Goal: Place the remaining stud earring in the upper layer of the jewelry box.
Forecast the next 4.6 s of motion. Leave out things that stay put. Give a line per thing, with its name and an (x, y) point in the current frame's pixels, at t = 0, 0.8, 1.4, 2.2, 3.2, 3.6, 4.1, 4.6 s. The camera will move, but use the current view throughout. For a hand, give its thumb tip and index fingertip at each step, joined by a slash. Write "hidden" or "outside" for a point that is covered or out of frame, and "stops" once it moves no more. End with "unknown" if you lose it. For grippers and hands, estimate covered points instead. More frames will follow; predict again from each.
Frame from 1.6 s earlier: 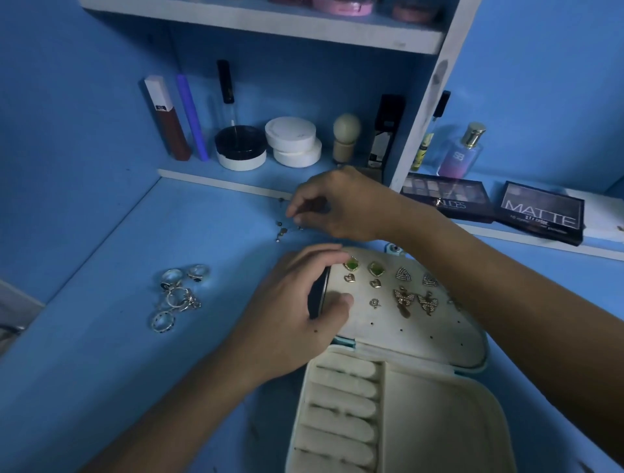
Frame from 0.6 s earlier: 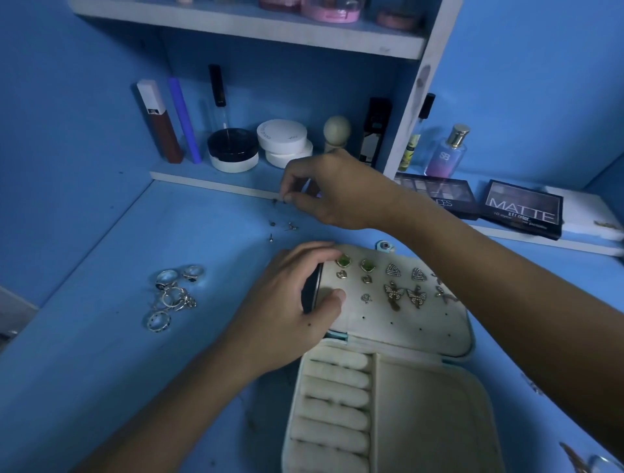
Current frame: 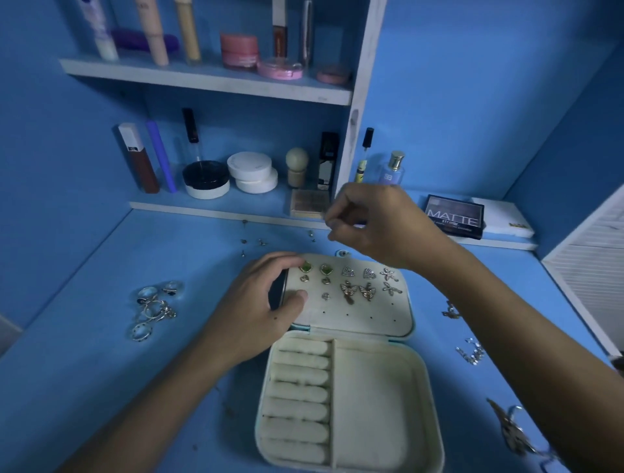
small brownish stud earring: (329, 224) (391, 282) (398, 286) (398, 292) (382, 303) (379, 298) (378, 294) (383, 305)
left hand: (301, 292)/(306, 261) (302, 291)/(307, 258) (323, 269)/(313, 231) (372, 273)/(362, 230) (381, 277)/(359, 239) (381, 279)/(359, 241) (383, 280)/(357, 243) (359, 249)/(362, 229)
right hand: (335, 226)/(334, 226) (388, 288)/(395, 285) (401, 291)/(400, 290) (399, 297)/(397, 295) (376, 308)/(407, 300) (375, 300)/(403, 300) (386, 302)/(387, 298) (395, 324)/(396, 313)

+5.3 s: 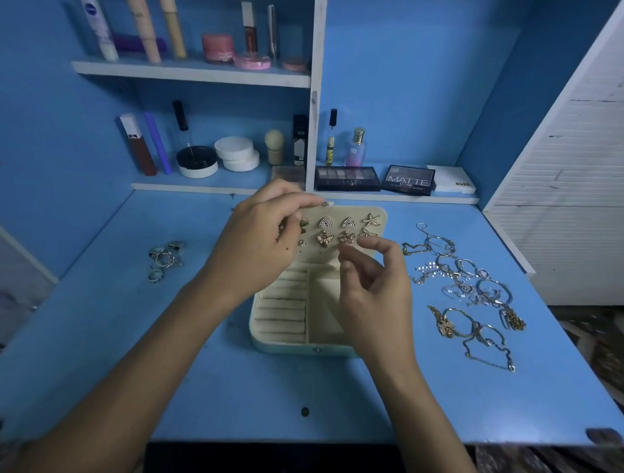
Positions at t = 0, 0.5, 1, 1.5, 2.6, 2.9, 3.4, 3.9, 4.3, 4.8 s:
jewelry box's hinged cream earring panel: (327, 235) (324, 262) (321, 287) stops
tiny metal earring back: hidden hidden hidden hidden hidden (294, 199) (316, 209) (339, 256) (345, 269) (345, 273)
left hand: (292, 210)/(321, 200) (279, 255)/(293, 245) (281, 307)/(293, 299) (272, 263)/(285, 266) (290, 206)/(296, 205) (290, 199)/(292, 201) (308, 210)/(317, 209) (337, 252)/(337, 255) (344, 266)/(344, 267) (345, 270)/(345, 271)
right hand: (347, 263)/(354, 246) (362, 257)/(407, 250) (348, 294)/(383, 263) (348, 300)/(366, 271) (347, 298)/(367, 266) stops

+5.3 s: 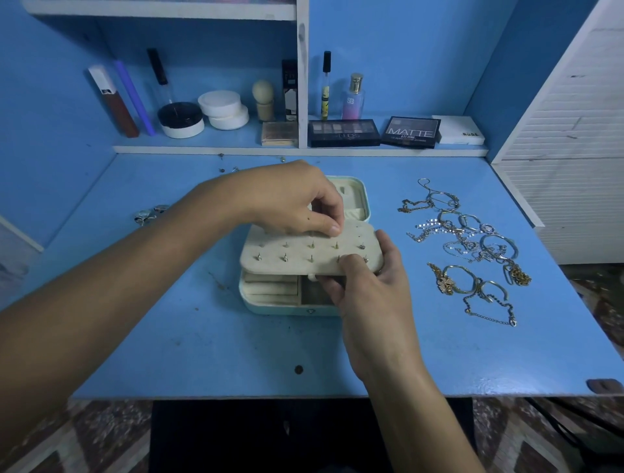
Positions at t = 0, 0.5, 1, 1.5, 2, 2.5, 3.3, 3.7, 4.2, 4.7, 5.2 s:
jewelry box's hinged cream earring panel: (311, 248) (311, 247) (311, 247) (311, 247) (311, 248) (310, 248) (306, 216) (311, 192) (309, 184) (310, 186) (311, 196)
left hand: (340, 229)/(340, 233) (341, 231)/(341, 233) (339, 229)/(342, 230) (339, 230)/(340, 233) (337, 230)/(338, 232) (336, 232)/(335, 235) (252, 180)/(255, 187) (237, 179)/(249, 179) (249, 173)/(251, 168) (252, 177)/(259, 161) (256, 189)/(263, 182)
right hand: (342, 257)/(364, 219) (342, 257)/(363, 218) (342, 256)/(366, 218) (342, 257)/(366, 217) (343, 255)/(366, 212) (340, 254)/(366, 210) (357, 203)/(360, 202) (356, 193)/(359, 192) (381, 148)/(379, 135) (350, 146)/(341, 149) (339, 168)/(338, 171)

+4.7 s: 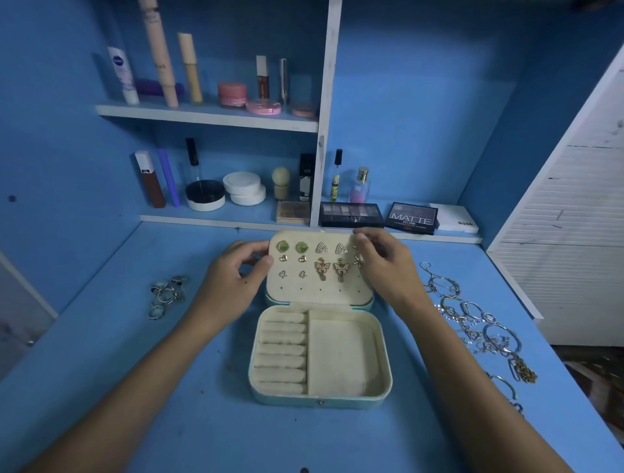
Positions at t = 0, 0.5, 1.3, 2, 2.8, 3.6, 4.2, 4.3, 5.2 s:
jewelry box's hinged cream earring panel: (321, 268) (320, 275) (321, 282) (317, 277) (317, 279) (321, 280) (321, 273) stops
small dark stud earring: (237, 229) (237, 229) (237, 229) (237, 229) (236, 226) (279, 222) (339, 223) (348, 233) (366, 273)
left hand: (268, 257)/(277, 245) (270, 267)/(277, 260) (271, 272)/(278, 263) (273, 268)/(278, 262) (274, 269)/(278, 263) (271, 272)/(276, 263) (272, 269)/(277, 252) (272, 268)/(277, 251) (277, 269)/(279, 233)
right hand: (359, 235)/(351, 236) (348, 251)/(346, 253) (320, 222)/(314, 222) (243, 223)/(237, 224) (239, 221)/(240, 222) (290, 224)/(285, 226) (353, 228)/(342, 222) (360, 237)/(350, 231) (372, 277)/(366, 273)

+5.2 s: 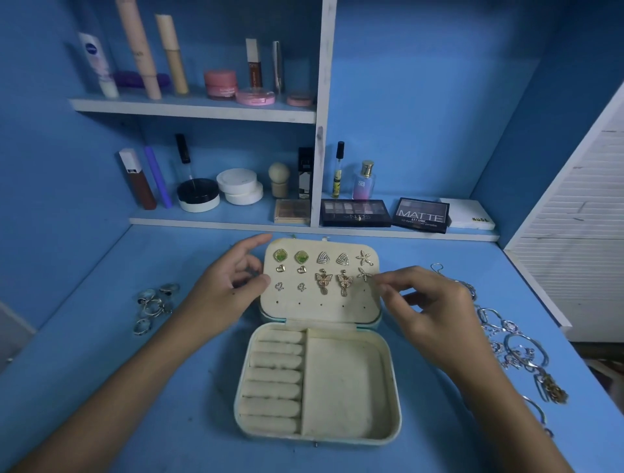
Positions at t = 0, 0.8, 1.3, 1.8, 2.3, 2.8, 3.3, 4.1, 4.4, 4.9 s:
jewelry box's hinged cream earring panel: (321, 281) (321, 281) (320, 281) (320, 281) (320, 282) (320, 279) (323, 281) (325, 323) (318, 347) (319, 361)
small dark stud earring: (372, 282) (373, 285) (365, 291) (364, 292) (364, 291) (364, 291) (369, 295) hidden hidden hidden
left hand: (273, 277)/(275, 237) (271, 279)/(284, 239) (268, 280)/(283, 238) (268, 280)/(283, 238) (267, 282)/(283, 242) (267, 279)/(281, 239) (263, 260)/(277, 235) (252, 327)/(263, 317) (245, 365)/(256, 358) (243, 356)/(252, 362)
right hand: (380, 286)/(372, 282) (378, 293)/(377, 289) (374, 298)/(368, 294) (370, 299)/(365, 294) (375, 294)/(370, 283) (372, 298)/(364, 291) (382, 303)/(390, 285) (403, 315)/(406, 307) (375, 348)/(389, 326) (360, 380)/(356, 346)

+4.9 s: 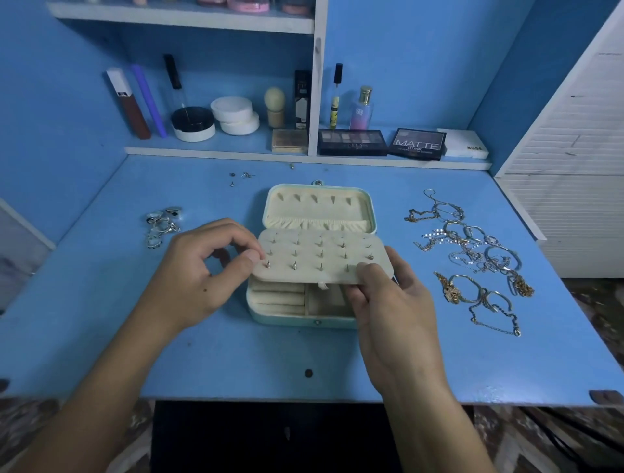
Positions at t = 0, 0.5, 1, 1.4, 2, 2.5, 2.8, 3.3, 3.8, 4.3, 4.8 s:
tiny silver earring back: (292, 167) (292, 167) (292, 167) (292, 167) (292, 167) (296, 165) (310, 159) (356, 193) (369, 220) (375, 239) (374, 241)
left hand: (253, 249)/(260, 259) (268, 194)/(273, 203) (277, 162)/(285, 160) (279, 163)/(287, 165) (276, 158)/(283, 166) (287, 161)/(285, 157) (300, 160)/(304, 155) (349, 191)/(346, 194) (359, 216)/(363, 218) (369, 234)/(370, 234) (370, 237)/(372, 238)

